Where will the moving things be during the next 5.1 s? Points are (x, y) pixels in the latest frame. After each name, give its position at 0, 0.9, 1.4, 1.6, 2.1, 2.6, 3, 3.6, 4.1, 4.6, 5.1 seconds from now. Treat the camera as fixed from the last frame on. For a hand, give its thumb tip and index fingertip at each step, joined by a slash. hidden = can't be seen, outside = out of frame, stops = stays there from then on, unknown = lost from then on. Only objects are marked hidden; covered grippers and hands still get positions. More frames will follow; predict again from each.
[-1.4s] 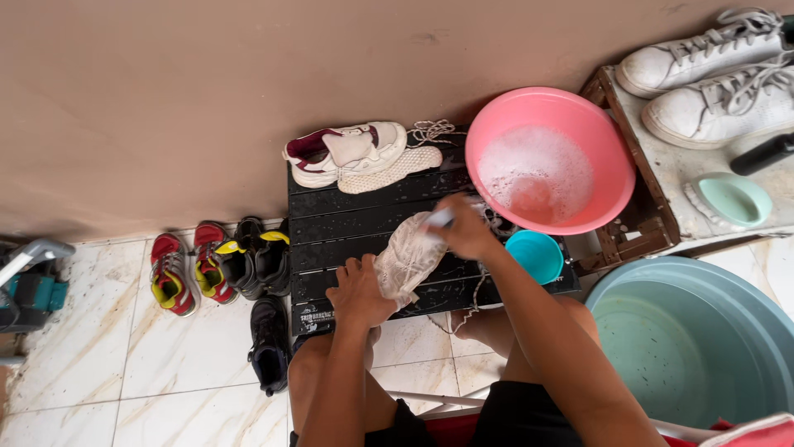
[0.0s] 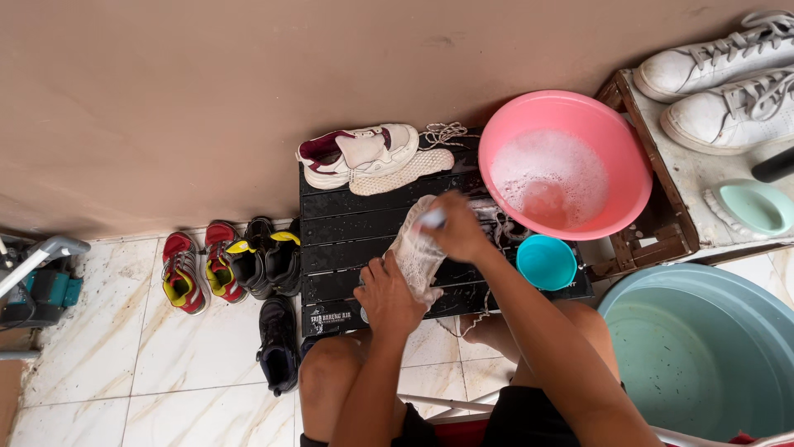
small pale blue scrub brush: (431, 220) (428, 259) (410, 251) (435, 227) (444, 218) (444, 211) (438, 219) (414, 268) (410, 281) (425, 243) (419, 271)
left hand: (428, 304)/(389, 255) (425, 305)/(396, 258) (451, 296)/(385, 246) (448, 289)/(386, 246) (447, 295)/(390, 247) (447, 310)/(392, 246) (422, 310)/(396, 264) (423, 306)/(393, 263) (419, 305)/(395, 267) (408, 305)/(395, 267) (402, 316)/(393, 264)
right hand: (418, 227)/(426, 219) (416, 276)/(421, 261) (399, 266)/(408, 251) (421, 240)/(430, 232) (434, 228)/(449, 216) (429, 213)/(440, 193) (425, 225)/(427, 208) (399, 285)/(396, 250) (406, 307)/(404, 268) (427, 261)/(434, 235) (425, 290)/(420, 262)

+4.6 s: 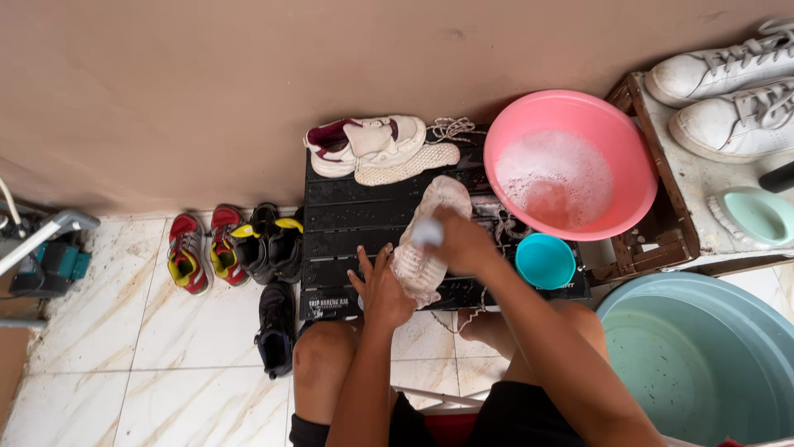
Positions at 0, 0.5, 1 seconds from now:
small pale blue scrub brush: (427, 233) (419, 260) (455, 207)
left hand: (407, 295)/(396, 257) (400, 305)/(394, 253) (435, 306)/(404, 231)
right hand: (428, 251)/(436, 227) (423, 279)/(420, 251) (447, 221)/(458, 187)

